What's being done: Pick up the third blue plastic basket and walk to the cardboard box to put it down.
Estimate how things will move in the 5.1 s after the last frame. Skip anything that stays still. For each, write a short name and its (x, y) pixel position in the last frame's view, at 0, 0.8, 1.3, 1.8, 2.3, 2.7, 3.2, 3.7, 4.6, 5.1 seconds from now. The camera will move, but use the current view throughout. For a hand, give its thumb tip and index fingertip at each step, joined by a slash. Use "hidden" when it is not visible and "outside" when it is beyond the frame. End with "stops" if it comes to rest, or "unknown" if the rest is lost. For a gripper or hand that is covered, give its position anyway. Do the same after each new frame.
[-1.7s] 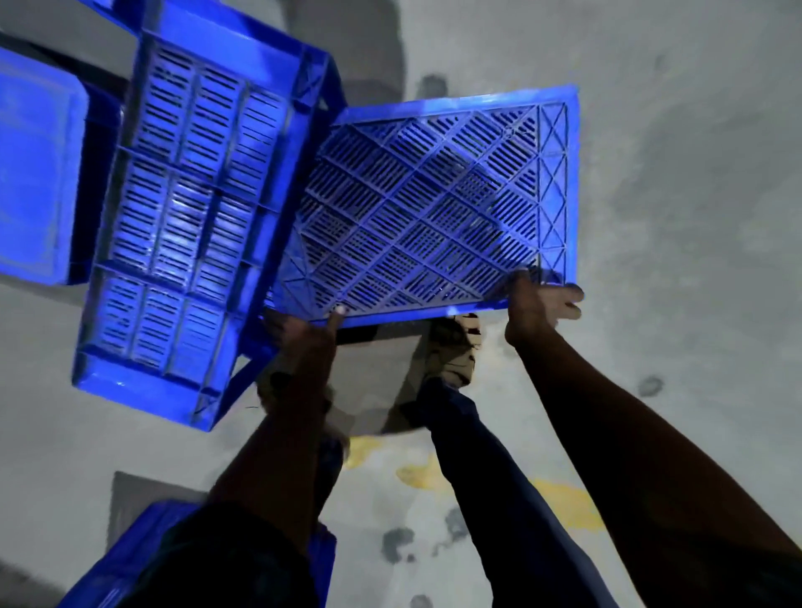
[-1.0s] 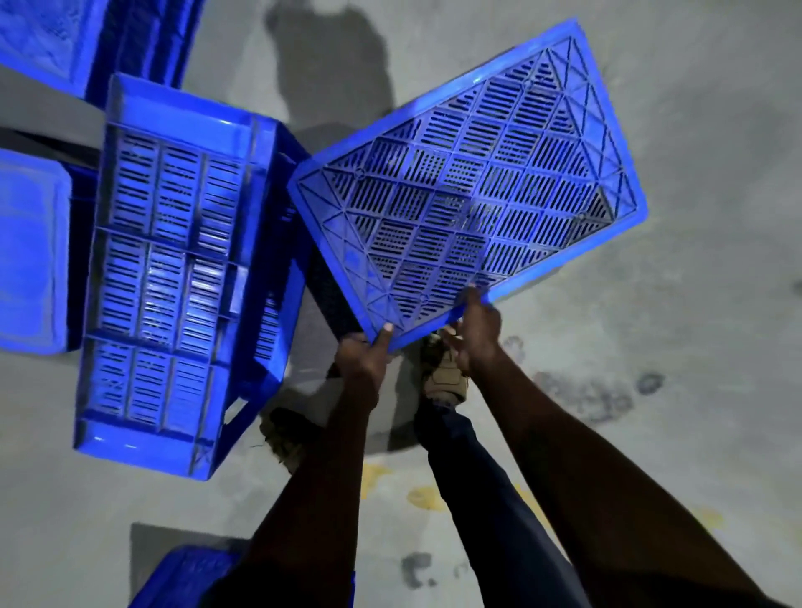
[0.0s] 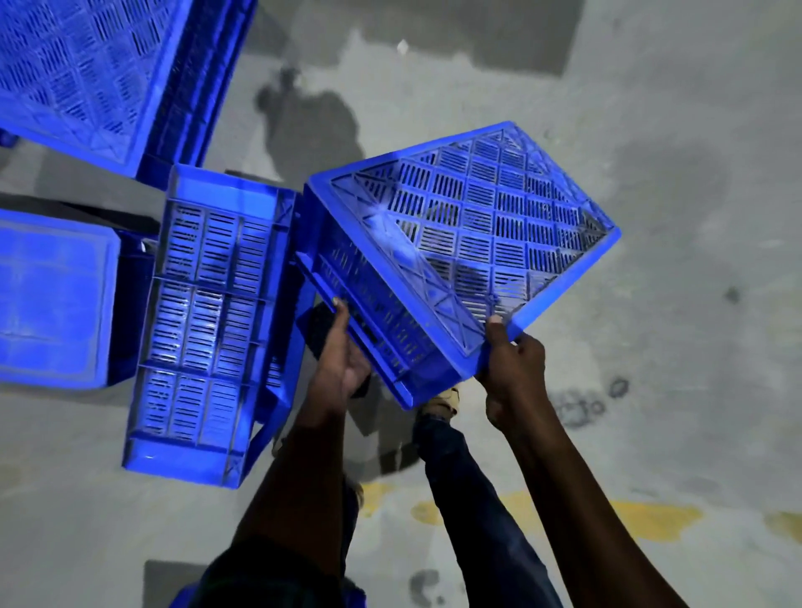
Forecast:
blue perforated plastic basket: (451, 251) (452, 242) (369, 390) hidden hidden hidden hidden hidden hidden hidden
left hand: (344, 304)/(377, 309) (431, 308)/(445, 314) (264, 460)/(373, 430) unknown
right hand: (488, 319)/(487, 334) (558, 299)/(572, 288) (506, 488)/(448, 373) unknown

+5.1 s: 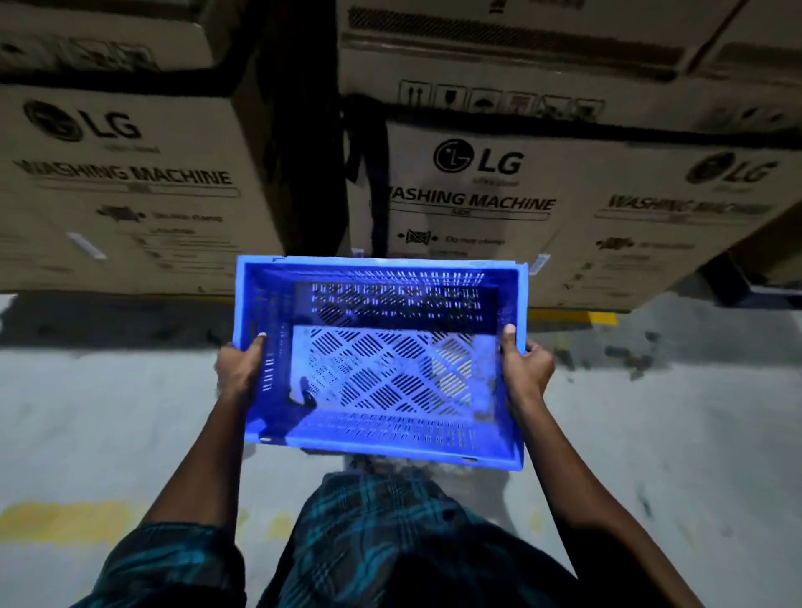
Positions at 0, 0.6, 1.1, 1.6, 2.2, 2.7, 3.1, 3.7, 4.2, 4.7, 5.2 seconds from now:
blue perforated plastic basket: (382, 360) (399, 357) (379, 364) (362, 363) (357, 360) (352, 352) (351, 349) (358, 348) (356, 358) stops
left hand: (263, 334)/(252, 351) (300, 350)/(285, 365) (293, 358)/(272, 362) (277, 351)/(257, 349) (310, 369)/(279, 353) (398, 400)/(372, 394) (392, 395)/(381, 395) (413, 397)/(399, 403) (407, 422)/(393, 415) (364, 417)/(359, 413) (378, 409)/(365, 396)
right hand: (509, 326)/(505, 353) (479, 331)/(482, 350) (445, 341)/(449, 351) (428, 348)/(437, 359) (429, 353)/(434, 352) (432, 380)/(441, 386) (436, 375)/(440, 381) (437, 366)/(439, 372) (439, 387)/(439, 392) (434, 386)/(440, 388) (439, 384)/(443, 385)

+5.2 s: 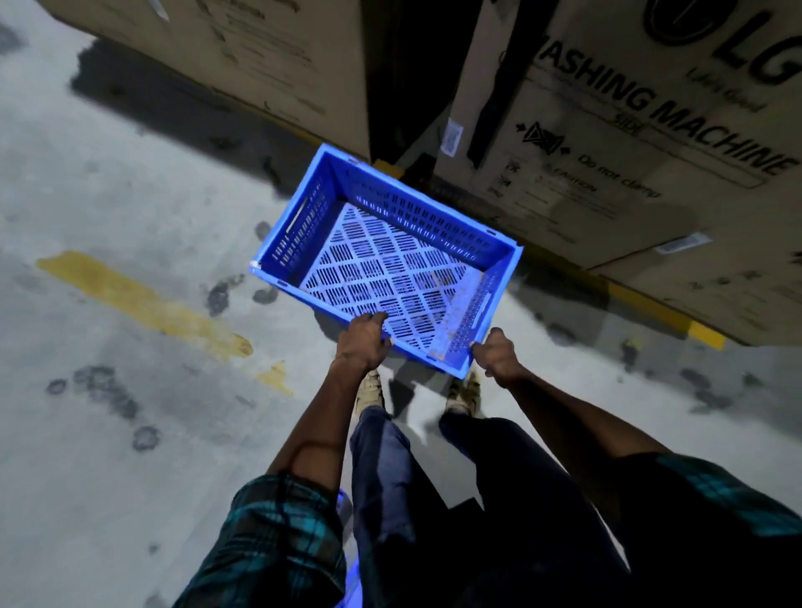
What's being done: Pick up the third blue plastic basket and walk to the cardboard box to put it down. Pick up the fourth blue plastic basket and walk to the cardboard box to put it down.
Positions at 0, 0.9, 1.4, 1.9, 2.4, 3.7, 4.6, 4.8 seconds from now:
blue perforated plastic basket: (388, 263) (370, 277) stops
blue perforated plastic basket: hidden hidden (270, 578) (270, 578) (270, 578) (270, 578) (289, 598) (300, 588)
left hand: (391, 337)/(385, 314) (457, 343)/(466, 320) (543, 456)/(573, 443) outside outside outside outside outside
right hand: (474, 343)/(478, 346) (627, 426)/(659, 405) outside outside outside outside outside outside

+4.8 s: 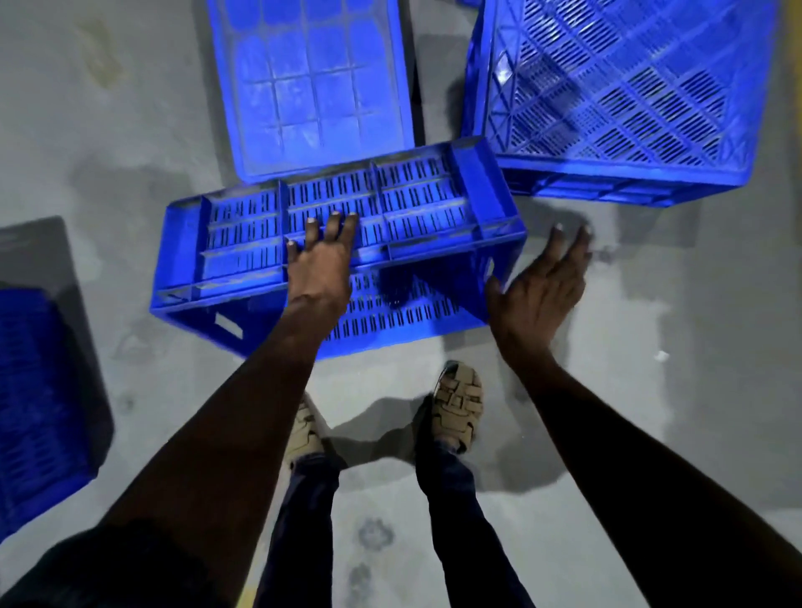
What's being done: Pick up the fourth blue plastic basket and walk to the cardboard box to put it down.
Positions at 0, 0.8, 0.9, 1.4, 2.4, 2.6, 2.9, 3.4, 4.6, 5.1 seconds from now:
blue perforated plastic basket: (341, 251) (367, 316) (368, 308) (371, 296) (372, 302) (359, 311) (314, 346) (77, 510) outside outside
left hand: (327, 276)/(348, 210) (360, 268)/(366, 229) (363, 267)/(365, 224) (350, 307)/(344, 276) (258, 308)/(238, 307) (235, 329)/(211, 330) (116, 411)/(86, 414) unknown
right hand: (495, 283)/(559, 240) (500, 312)/(501, 302) (496, 307)/(500, 296) (483, 309)/(503, 299) (482, 307)/(489, 310) (485, 314)/(487, 310) (492, 337)/(496, 313) unknown

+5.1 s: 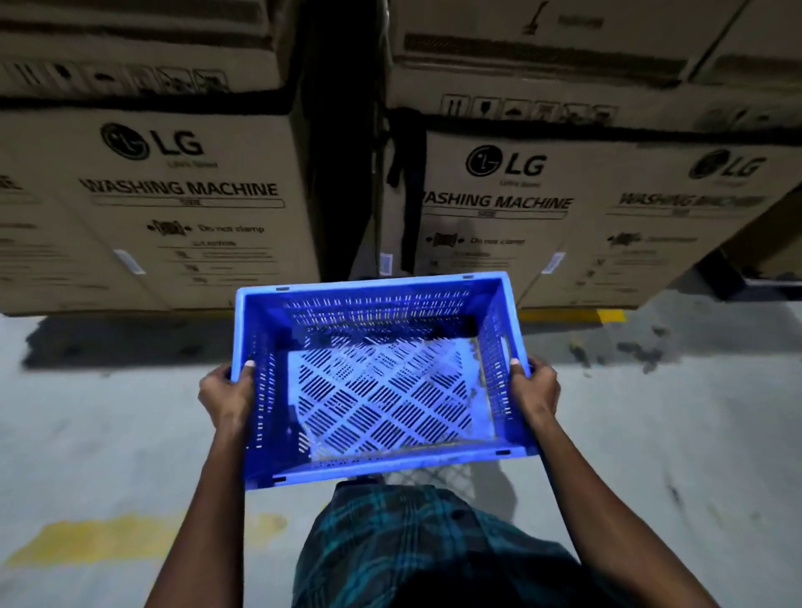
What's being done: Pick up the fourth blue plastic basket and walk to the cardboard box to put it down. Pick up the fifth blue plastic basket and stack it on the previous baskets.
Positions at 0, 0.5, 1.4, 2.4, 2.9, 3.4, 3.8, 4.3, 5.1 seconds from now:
blue perforated plastic basket: (382, 379) (392, 356) (401, 360) (400, 354) (396, 350) (395, 349) (395, 344) stops
left hand: (250, 362)/(248, 368) (277, 312)/(280, 318) (311, 312)/(302, 303) (304, 347)/(291, 350) (297, 356)/(285, 365) (298, 358)/(287, 364) (295, 362)/(283, 391) (375, 414)/(359, 428) outside
right hand: (515, 360)/(520, 357) (497, 326)/(501, 321) (500, 322)/(503, 312) (506, 368)/(513, 356) (506, 363)/(506, 357) (502, 374)/(511, 379) (483, 371)/(505, 395) (479, 460)/(490, 465) outside

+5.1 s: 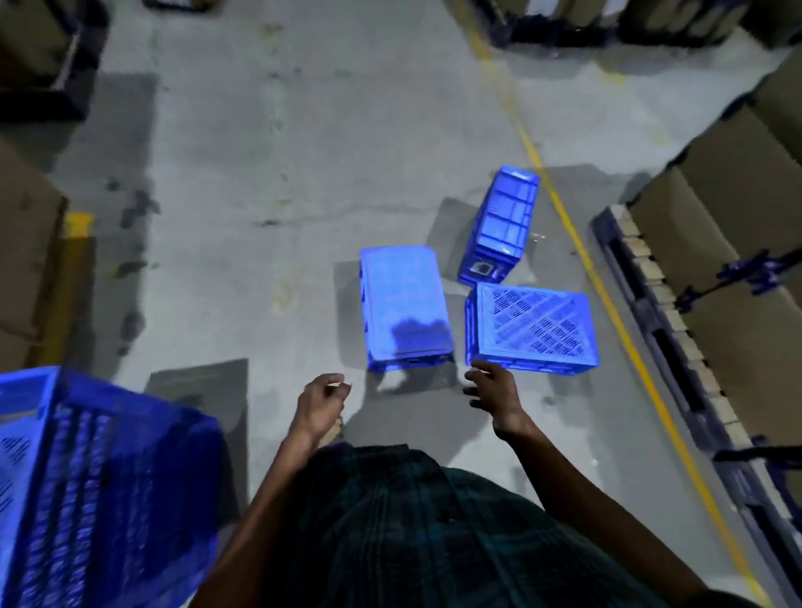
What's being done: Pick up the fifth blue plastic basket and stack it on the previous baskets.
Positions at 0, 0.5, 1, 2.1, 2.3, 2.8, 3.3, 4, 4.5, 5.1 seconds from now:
blue perforated plastic basket: (533, 328) (533, 328) (533, 328) (529, 322) (541, 317) (553, 313) (543, 292) (541, 296) (548, 330) (525, 344)
left hand: (352, 386)/(351, 381) (488, 296)/(487, 294) (617, 260)/(614, 260) (497, 341)/(482, 347) (502, 332)/(485, 338) (506, 285)/(497, 298) (509, 291)/(502, 291) (497, 308)/(502, 305) (491, 309)/(488, 318) (477, 329)/(466, 330)
right hand: (475, 374)/(474, 366) (621, 313)/(617, 306) (712, 279)/(708, 276) (583, 351)/(594, 358) (600, 337)/(606, 344) (608, 301)/(616, 308) (600, 302)/(607, 301) (601, 321)/(604, 323) (612, 317)/(609, 329) (577, 323)/(581, 319)

